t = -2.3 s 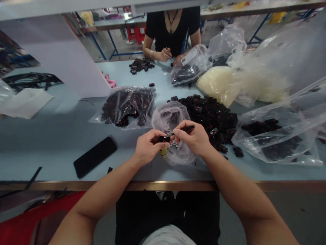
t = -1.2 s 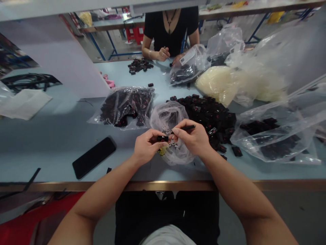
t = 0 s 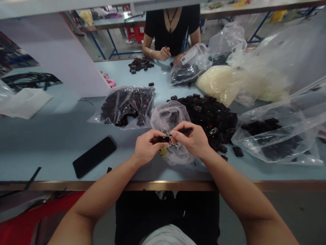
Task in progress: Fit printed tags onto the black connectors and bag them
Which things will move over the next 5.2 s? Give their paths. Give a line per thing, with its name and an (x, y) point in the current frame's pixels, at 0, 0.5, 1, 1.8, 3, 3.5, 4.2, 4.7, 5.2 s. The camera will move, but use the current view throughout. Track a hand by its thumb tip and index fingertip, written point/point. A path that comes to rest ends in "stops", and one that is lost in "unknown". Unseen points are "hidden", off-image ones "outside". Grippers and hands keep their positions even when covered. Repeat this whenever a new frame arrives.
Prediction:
black pen-like tool: (184, 131) (184, 132) (184, 133) (184, 132) hidden (195, 123) hidden hidden hidden
small black connector: (164, 140) (164, 140) (164, 140) (162, 137) (217, 108) hidden hidden hidden hidden
small black connector: hidden hidden hidden hidden hidden hidden (134, 115) (150, 124) (158, 134)
left hand: (169, 144)/(164, 137) (169, 144)/(165, 138) (169, 144)/(165, 138) (167, 141)/(161, 131) (128, 117)/(130, 116) (136, 122)/(137, 115) (134, 120)/(134, 111) (155, 130)/(149, 119) (161, 135)/(159, 131)
right hand: (169, 133)/(173, 135) (170, 134)/(173, 137) (171, 134)/(173, 138) (170, 132)/(168, 132) (210, 104)/(209, 100) (186, 118)/(182, 118) unknown

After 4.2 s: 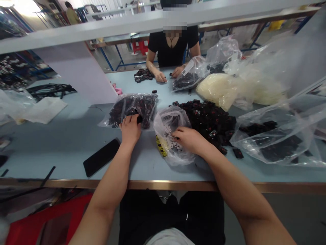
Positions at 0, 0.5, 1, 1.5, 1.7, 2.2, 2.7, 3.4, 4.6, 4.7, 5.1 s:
small black connector: (139, 119) (154, 126) (161, 135) (163, 134) (163, 137) (166, 137) stops
left hand: (139, 123)/(139, 115) (158, 131)/(152, 122) (163, 135)/(162, 132) (166, 138)/(165, 130) (167, 140)/(165, 135) (169, 142)/(165, 132) (170, 145)/(166, 137) (171, 145)/(170, 137) (169, 141)/(167, 132) stops

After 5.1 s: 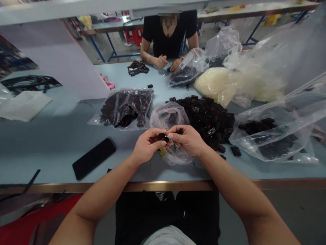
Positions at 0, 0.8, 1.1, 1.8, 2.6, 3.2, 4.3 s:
right hand: (166, 135)/(167, 136) (165, 134)/(166, 136) (164, 139)/(168, 137) (193, 108)/(180, 127) (170, 132)/(171, 133) (169, 132)/(171, 135) (169, 134)/(171, 137)

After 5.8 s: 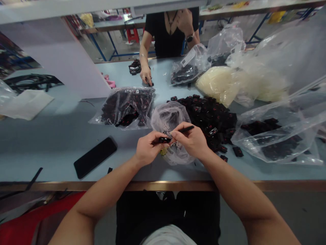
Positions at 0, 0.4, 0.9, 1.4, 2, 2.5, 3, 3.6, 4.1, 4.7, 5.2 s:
black pen-like tool: (185, 130) (184, 130) (184, 131) (184, 134) hidden hidden (198, 122) (192, 126) (190, 126) (182, 131) hidden
small black connector: (165, 140) (165, 141) (165, 141) (164, 137) (218, 108) (218, 109) hidden hidden hidden hidden hidden
small black connector: hidden hidden hidden hidden hidden hidden hidden hidden (135, 117) (136, 117) (155, 127)
left hand: (167, 144)/(166, 138) (168, 144)/(167, 139) (168, 144)/(167, 139) (168, 141)/(162, 132) (164, 134)/(157, 129) (148, 120)/(146, 122) (131, 119)/(134, 117) (137, 121)/(136, 119) (137, 121)/(136, 116) (141, 118)/(140, 112) (153, 127)/(153, 123)
right hand: (170, 132)/(173, 136) (169, 133)/(173, 136) (169, 134)/(172, 138) (170, 133)/(168, 133) (207, 103)/(209, 105) (209, 103)/(209, 102) (187, 117)/(184, 117) (181, 122)/(177, 124) (180, 123)/(176, 125) (175, 129)/(171, 130) (175, 140)/(173, 141)

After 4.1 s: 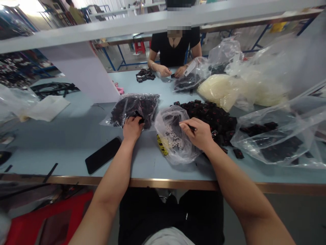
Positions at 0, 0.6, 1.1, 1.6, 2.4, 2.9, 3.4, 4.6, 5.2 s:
black pen-like tool: (191, 127) (184, 132) hidden hidden (183, 130) (182, 131) (182, 132) stops
small black connector: (141, 120) (142, 119) (159, 127) (159, 129) (166, 136) (167, 136) (167, 136) (166, 139) (165, 134)
left hand: (143, 123)/(141, 118) (147, 120)/(146, 115) (157, 127)/(157, 124) (160, 131)/(159, 125) (169, 140)/(165, 132) (171, 141)/(165, 134) (170, 141)/(165, 134) (171, 143)/(169, 137) (170, 138)/(164, 131)
right hand: (182, 124)/(179, 127) (178, 130)/(173, 131) (177, 141)/(176, 142) (178, 136)/(174, 136) (173, 133)/(174, 135) (169, 137)/(171, 136) (169, 136)/(170, 136) (167, 140)/(173, 139) (176, 142)/(175, 142)

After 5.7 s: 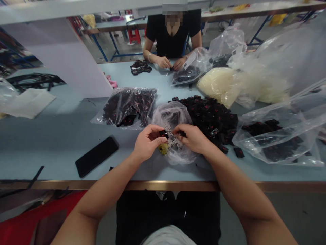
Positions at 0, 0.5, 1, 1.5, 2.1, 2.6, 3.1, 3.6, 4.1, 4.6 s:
black pen-like tool: (182, 133) (187, 128) (184, 131) (183, 132) (185, 131) (191, 132) (189, 131) (187, 133) stops
small black connector: (164, 134) (163, 134) (165, 136) (165, 137) (165, 138) (163, 137) (164, 139) stops
left hand: (168, 139)/(162, 131) (168, 139)/(161, 131) (170, 141)/(163, 133) (170, 143)/(164, 134) (169, 144)/(165, 133) (169, 143)/(165, 133) (171, 144)/(167, 137) (170, 143)/(168, 138) stops
right hand: (179, 136)/(172, 135) (176, 131)/(175, 130) (169, 139)/(171, 136) (168, 140)/(172, 137) (171, 137)/(174, 136) (198, 116)/(182, 133) (173, 134)/(174, 134) (173, 135)/(174, 137) stops

